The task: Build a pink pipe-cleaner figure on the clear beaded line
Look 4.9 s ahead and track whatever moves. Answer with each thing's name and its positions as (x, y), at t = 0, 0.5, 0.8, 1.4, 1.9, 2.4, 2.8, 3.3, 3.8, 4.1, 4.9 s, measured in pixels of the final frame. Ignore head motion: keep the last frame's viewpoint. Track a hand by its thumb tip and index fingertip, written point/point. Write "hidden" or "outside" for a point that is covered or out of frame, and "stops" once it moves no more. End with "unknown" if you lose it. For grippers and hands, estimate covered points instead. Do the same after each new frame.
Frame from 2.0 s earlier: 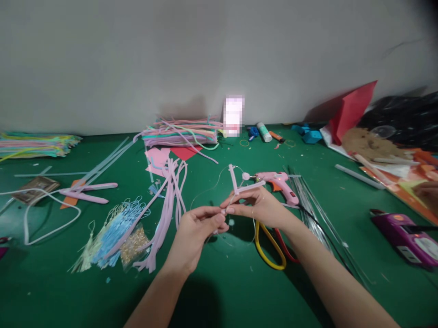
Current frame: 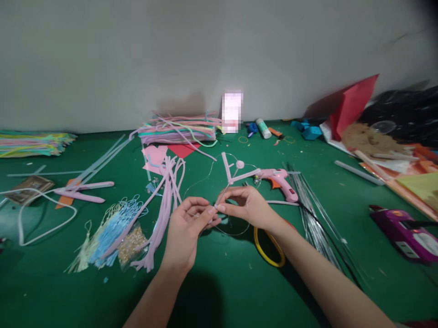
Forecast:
pink pipe-cleaner figure on clear line: (229, 184) (226, 183) (227, 184) (207, 175) (192, 173) (188, 170) (204, 176) (212, 180) (215, 179) (216, 182) (232, 196)
long pink pipe cleaner: (277, 202) (278, 202) (278, 202) (230, 200) (253, 204) (274, 234) (248, 195) (232, 209) (232, 202) (226, 210) (228, 185)
left hand: (217, 207)/(207, 205) (217, 208)/(211, 206) (217, 207)/(213, 206) (202, 198)/(199, 199) (192, 196)/(190, 197) (188, 193)/(186, 197) (202, 199)/(198, 201) (207, 201)/(204, 203) (209, 203)/(205, 204) (211, 204)/(207, 205) (221, 215)/(219, 217)
right hand: (217, 209)/(218, 210) (217, 207)/(217, 207) (217, 209)/(217, 209) (243, 200)/(235, 192) (274, 211)/(274, 189) (309, 252)/(297, 253) (273, 202)/(261, 195) (245, 200)/(237, 201) (230, 201)/(222, 187) (230, 197)/(224, 196) (198, 138)/(207, 142)

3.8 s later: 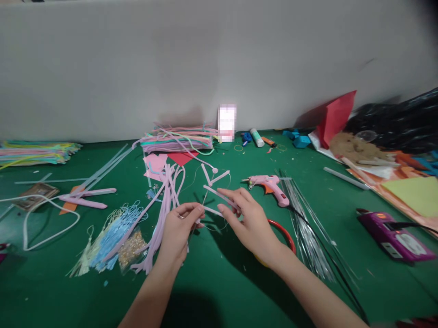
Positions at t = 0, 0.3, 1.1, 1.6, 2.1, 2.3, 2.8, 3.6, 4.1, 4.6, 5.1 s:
pink pipe-cleaner figure on clear line: (211, 184) (212, 187) (227, 201) (228, 202) (236, 209) (240, 213) (241, 212) (212, 186) (222, 190) (222, 187) (220, 187)
long pink pipe cleaner: (226, 205) (221, 212) (222, 189) (207, 160) (212, 164) (216, 169) (220, 173) (156, 177) (176, 178) (185, 180) (184, 181)
left hand: (205, 206)/(202, 208) (207, 207)/(204, 209) (217, 218)/(215, 220) (216, 220)/(215, 222) (222, 227)/(220, 229) (225, 230)/(222, 233) (226, 230)/(221, 233) (207, 206)/(205, 210) (215, 212)/(211, 219) (218, 215)/(215, 219) (215, 214)/(216, 220)
right hand: (224, 204)/(217, 192) (225, 201)/(219, 200) (194, 149)/(202, 151) (194, 104)/(209, 110) (202, 108)/(212, 113) (210, 113)/(216, 117) (220, 130)/(223, 131) (237, 178)/(227, 181) (213, 216)/(212, 212) stops

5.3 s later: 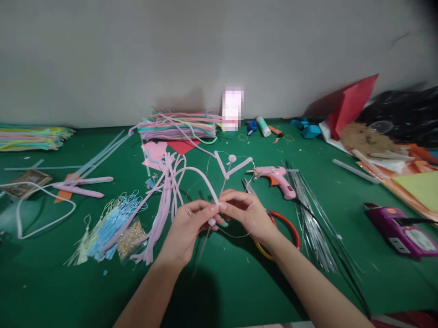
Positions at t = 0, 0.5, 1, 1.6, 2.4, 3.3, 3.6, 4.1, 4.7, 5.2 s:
pink pipe-cleaner figure on clear line: (226, 179) (234, 184) (235, 185) (238, 189) (242, 193) (254, 186) (258, 185) (237, 172) (242, 180) (238, 178)
long pink pipe cleaner: (185, 169) (183, 165) (180, 155) (180, 154) (179, 166) (214, 144) (242, 132) (201, 137) (319, 152) (321, 184)
left hand: (220, 206)/(219, 213) (225, 208)/(221, 214) (225, 211)/(226, 216) (227, 215)/(225, 220) (232, 220)/(226, 222) (206, 219)/(207, 209) (224, 201)/(211, 198) (215, 189)/(214, 196) (218, 194)/(218, 199) (221, 195)/(218, 198)
right hand: (219, 209)/(217, 207) (220, 207)/(221, 208) (223, 207)/(224, 207) (223, 210)/(225, 210) (226, 214)/(230, 212) (241, 199)/(243, 199) (238, 196)/(239, 194) (272, 175)/(274, 170) (226, 188)/(232, 192) (225, 193)/(224, 190)

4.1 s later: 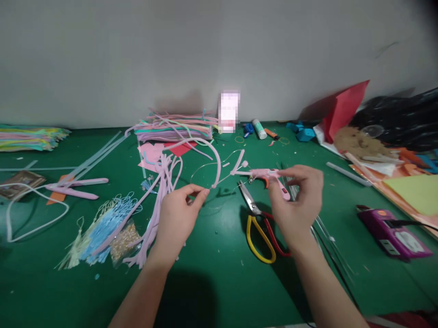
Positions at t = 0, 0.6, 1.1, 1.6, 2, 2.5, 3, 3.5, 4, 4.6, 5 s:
pink pipe-cleaner figure on clear line: (231, 174) (235, 182) (232, 180) (228, 178) (229, 174) (232, 172) (232, 173) (228, 174) (223, 176) stops
long pink pipe cleaner: (195, 139) (308, 155) (311, 186) (285, 108) (303, 110) (312, 144) (308, 134) (312, 198) (305, 223) (310, 221) (311, 220)
right hand: (265, 177)/(267, 172) (219, 190)/(225, 194) (218, 195)/(218, 192) (222, 191)/(219, 196) (226, 186)/(220, 193) (226, 190)/(218, 195) (227, 189)/(218, 194) (223, 189)/(215, 196) (218, 193)/(214, 198) (221, 190)/(218, 194) (220, 191)/(216, 192)

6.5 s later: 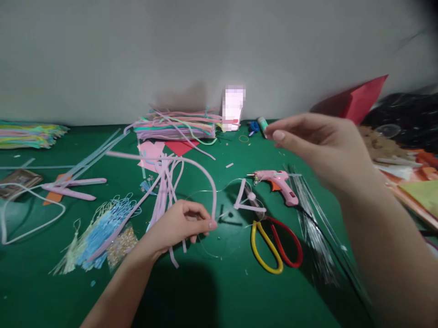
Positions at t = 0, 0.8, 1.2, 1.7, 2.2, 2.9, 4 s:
pink pipe-cleaner figure on clear line: (237, 207) (236, 198) (233, 191) (229, 194) (251, 225) (227, 192) (223, 185)
long pink pipe cleaner: (192, 162) (185, 150) (304, 176) (267, 142) (249, 150) (196, 150) (282, 238)
pink hot glue gun: (276, 180) (276, 180) (276, 180) (276, 180) (276, 180) (277, 179) (303, 181)
left hand: (219, 226)/(211, 232) (216, 221)/(211, 232) (208, 216)/(206, 228) (208, 215)/(205, 230) (228, 244)/(217, 253) (215, 214)/(208, 222) (203, 209)/(204, 209)
right hand: (269, 138)/(262, 134) (218, 210)/(218, 221) (229, 200)/(234, 216) (244, 156)/(260, 170) (249, 120)/(259, 129) (273, 177)/(280, 170) (280, 191)/(297, 187)

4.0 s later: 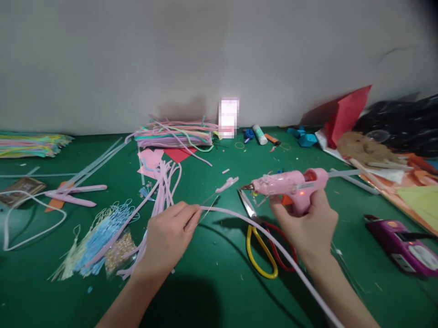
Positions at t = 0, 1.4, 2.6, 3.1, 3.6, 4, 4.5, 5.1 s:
pink pipe-cleaner figure on clear line: (218, 190) (227, 198) (245, 216) (244, 217) (245, 219) (245, 220) (245, 221) (247, 224)
long pink pipe cleaner: (274, 241) (314, 231) (245, 138) (299, 142) (261, 138) (259, 141) (251, 143) (228, 158)
pink hot glue gun: (291, 186) (281, 197) (277, 180) stops
left hand: (199, 213)/(200, 213) (209, 218)/(208, 224) (228, 236)/(221, 245) (227, 235)/(220, 243) (229, 239)/(222, 246) (229, 240)/(223, 247) (229, 239)/(223, 248) (230, 242)/(223, 251)
right hand: (272, 196)/(288, 192) (268, 206)/(290, 220) (283, 182)/(282, 177) (252, 189)/(245, 193) (237, 182)/(234, 179) (236, 183)/(233, 178) (232, 182)/(230, 177) (226, 181)/(225, 180)

